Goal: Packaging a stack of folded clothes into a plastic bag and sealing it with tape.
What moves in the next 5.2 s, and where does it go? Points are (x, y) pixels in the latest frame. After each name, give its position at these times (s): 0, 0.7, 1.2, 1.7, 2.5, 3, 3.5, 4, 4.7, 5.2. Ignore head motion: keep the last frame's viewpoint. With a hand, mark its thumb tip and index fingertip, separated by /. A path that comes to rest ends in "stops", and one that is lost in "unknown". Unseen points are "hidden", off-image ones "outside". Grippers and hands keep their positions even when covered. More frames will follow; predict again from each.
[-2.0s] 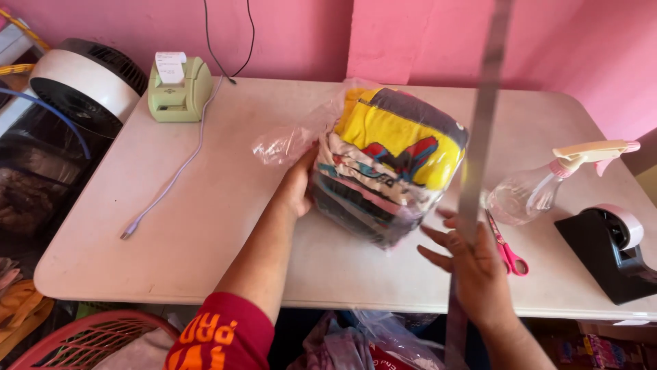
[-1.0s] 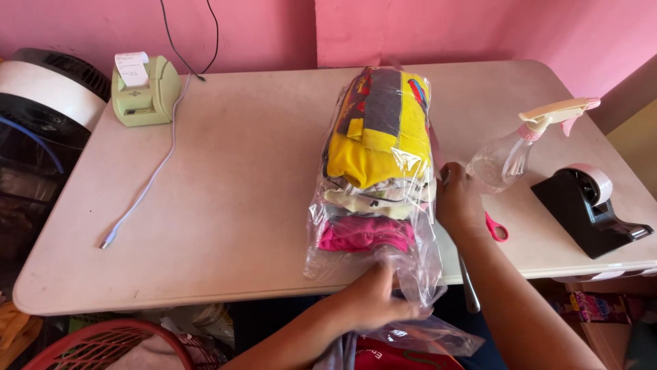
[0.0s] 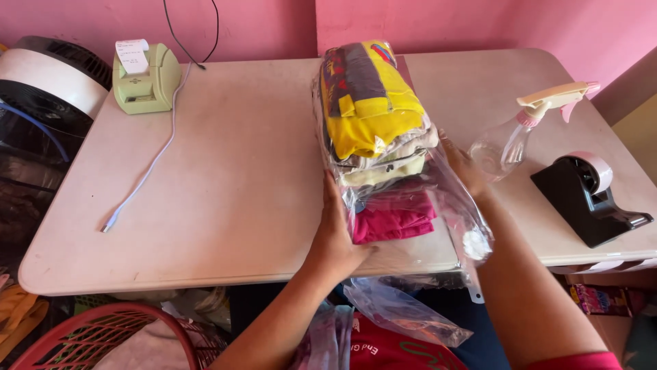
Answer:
long metal ruler: (441, 185) (441, 185) (441, 185) (441, 185) (441, 185) (441, 185) (441, 185) (441, 185) (450, 185) (482, 183)
clear spray bottle with cream and pink trigger: (510, 141) (510, 141) (510, 141) (566, 200) (438, 271) (450, 303) (490, 207) (517, 140) stops
left hand: (384, 249)/(326, 173) (334, 291)/(370, 277) (333, 293)/(353, 255) (349, 283)/(346, 285) (368, 276)/(376, 261) (350, 271)/(333, 233) (339, 272)/(318, 224) (299, 274)/(286, 228) (314, 277)/(301, 220) (335, 274)/(322, 226)
right hand: (439, 147)/(436, 141) (419, 248)/(424, 222) (516, 131)/(615, 102) (525, 158)/(587, 123) (415, 240)/(423, 206) (424, 268)/(417, 229) unknown

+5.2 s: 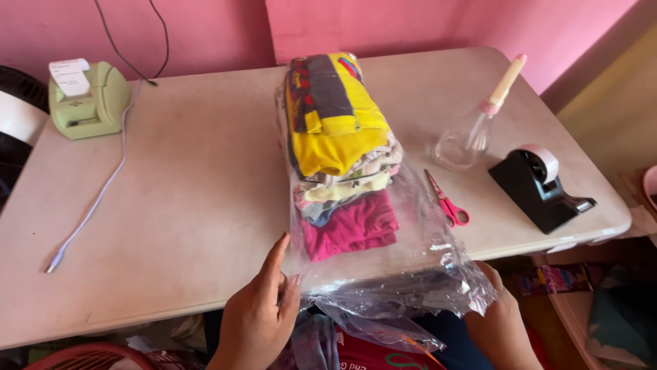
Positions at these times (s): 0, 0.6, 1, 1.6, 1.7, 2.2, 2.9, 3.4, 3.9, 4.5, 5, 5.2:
clear plastic bag of folded clothes: (339, 154) (344, 155) (332, 148) (337, 151) (337, 153) (329, 156) (325, 153) (329, 150) (327, 152) (326, 149) (326, 146) (329, 143)
long metal ruler: (437, 174) (497, 166) (410, 153) (348, 215) (355, 216) (372, 225) (346, 238) (342, 242) (336, 241) (339, 229) (346, 226) (343, 218)
left hand: (299, 283)/(281, 235) (279, 286)/(266, 245) (228, 269)/(225, 236) (222, 264)/(235, 248) (222, 272)/(239, 253) (225, 273)/(226, 266) (224, 264)/(209, 258) (224, 259)/(215, 256) (212, 255)/(229, 243) (223, 244)/(223, 241) (234, 226)/(221, 236) (235, 223)/(227, 226)
right hand: (464, 296)/(467, 270) (462, 254)/(507, 215) (471, 275)/(498, 228) (463, 294)/(444, 245) (462, 292)/(446, 244) (469, 280)/(442, 232) (441, 300)/(402, 229) (436, 241)/(427, 227) (438, 231)/(427, 226) (434, 219)/(435, 211) (432, 230)/(429, 206) (431, 227)/(432, 204)

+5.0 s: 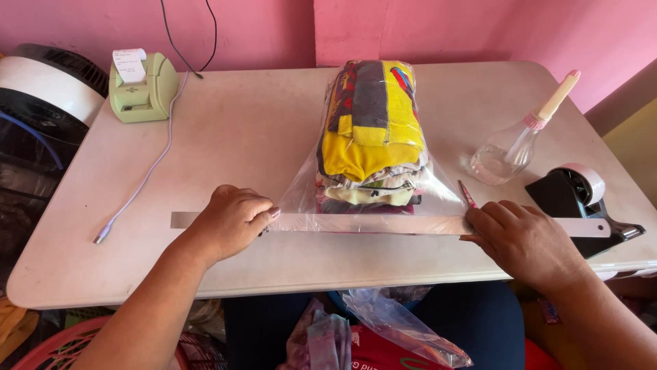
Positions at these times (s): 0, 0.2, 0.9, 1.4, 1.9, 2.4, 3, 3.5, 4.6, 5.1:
clear plastic bag of folded clothes: (372, 146) (375, 143) (378, 158) (349, 153) (344, 151) (339, 155) (340, 155) (371, 157) (378, 152) (372, 155)
long metal ruler: (388, 223) (387, 215) (385, 237) (392, 235) (399, 237) (397, 241) (400, 236) (383, 233) (377, 226) (376, 226)
pink-handled scissors: (471, 202) (471, 202) (471, 202) (471, 202) (490, 201) (448, 148) (459, 173) (481, 220) (483, 230) (483, 230)
left hand: (275, 214)/(262, 222) (278, 211)/(269, 213) (271, 227)/(266, 225) (259, 203)/(253, 204) (258, 203)/(250, 203) (257, 203)/(251, 203) (261, 200)/(250, 202) (277, 204)/(264, 209) (289, 218)/(275, 218) (280, 209)/(271, 210)
right hand: (470, 239)/(469, 214) (469, 235)/(473, 213) (464, 255)/(474, 258) (547, 271)/(552, 257) (478, 215)/(487, 202) (434, 151)/(455, 146) (441, 179)/(457, 175) (486, 231)/(495, 223) (635, 224)/(628, 231) (631, 250)/(624, 260)

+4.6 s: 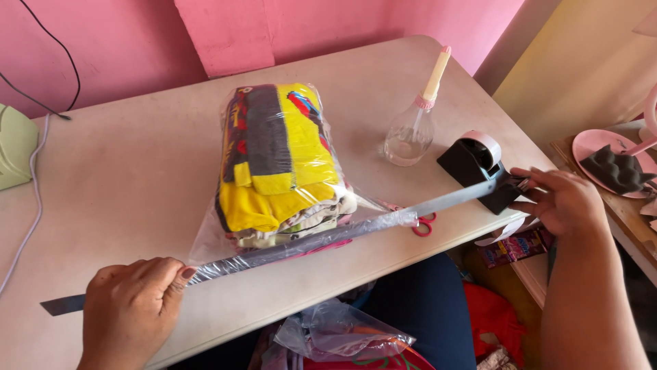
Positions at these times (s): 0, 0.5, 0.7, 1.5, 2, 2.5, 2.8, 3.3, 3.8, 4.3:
long metal ruler: (300, 248) (299, 248) (303, 246) (285, 251) (285, 252) (289, 248) (289, 250) (289, 254) (283, 254) (284, 252)
left hand: (195, 272)/(177, 277) (182, 265)/(172, 268) (186, 264)/(177, 267) (189, 267)/(173, 273) (190, 268)/(173, 272) (191, 267)/(173, 274) (185, 270)/(171, 273) (187, 273)/(169, 280) (188, 279)/(170, 284) (183, 264)/(165, 271)
right hand: (531, 174)/(527, 182) (534, 195)/(531, 206) (523, 216)/(523, 232) (329, 236)/(348, 238) (328, 237)/(351, 242) (354, 230)/(394, 242) (495, 188)/(504, 208) (510, 171)/(509, 180) (548, 194)/(538, 192) (533, 201)/(532, 211)

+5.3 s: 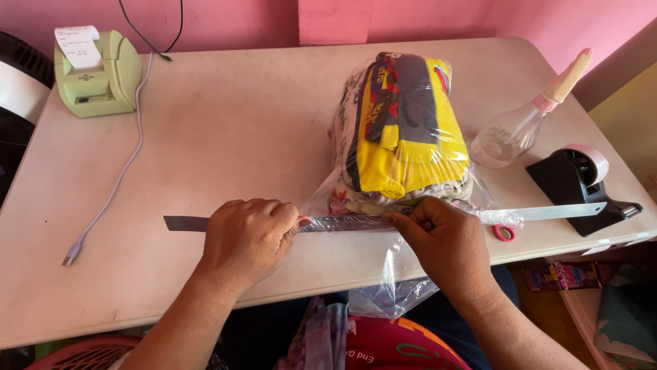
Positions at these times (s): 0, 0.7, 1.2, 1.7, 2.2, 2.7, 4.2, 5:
clear plastic bag of folded clothes: (400, 142) (402, 142) (404, 146) (404, 145) (388, 155) (380, 152) (396, 142) (395, 143)
long metal ruler: (388, 221) (390, 223) (394, 226) (398, 223) (381, 229) (373, 229) (397, 224) (391, 224)
left hand: (301, 218)/(281, 228) (301, 221)/(281, 228) (303, 220)/(283, 227) (299, 218)/(282, 224) (291, 221)/(279, 217) (286, 221)/(270, 217) (290, 217)/(278, 223) (289, 215)/(279, 222)
right hand: (392, 219)/(419, 232) (397, 219)/(429, 226) (438, 224)/(476, 247) (427, 224)/(470, 249) (626, 216)/(628, 214) (636, 222)/(628, 226) (347, 237)/(361, 235) (359, 216)/(391, 235)

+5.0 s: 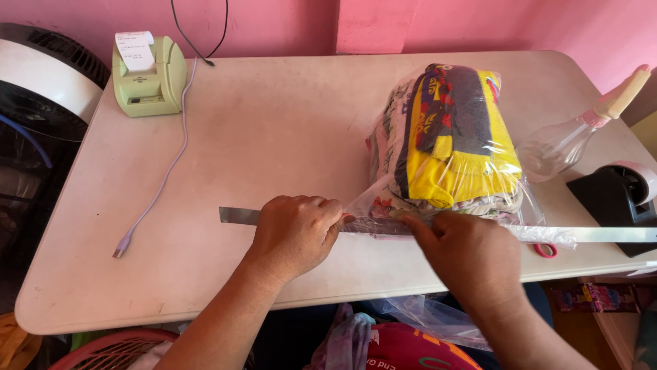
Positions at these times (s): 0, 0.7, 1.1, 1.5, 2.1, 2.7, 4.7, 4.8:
clear plastic bag of folded clothes: (449, 149) (446, 150) (440, 155) (439, 156) (431, 154) (446, 157) (425, 170) (433, 172)
long metal ruler: (441, 229) (457, 232) (444, 230) (461, 235) (469, 233) (459, 236) outside (656, 144)
left hand: (340, 216)/(330, 223) (340, 219)/(326, 221) (351, 234)/(335, 222) (345, 229)/(329, 220) (306, 225)/(309, 209) (335, 222)/(322, 220) (311, 208)/(294, 202) (327, 213)/(311, 196)
right hand: (407, 220)/(438, 240) (467, 228)/(509, 246) (569, 256)/(569, 221) (579, 260)/(576, 231) (579, 256)/(580, 234) (581, 252)/(583, 234) outside outside

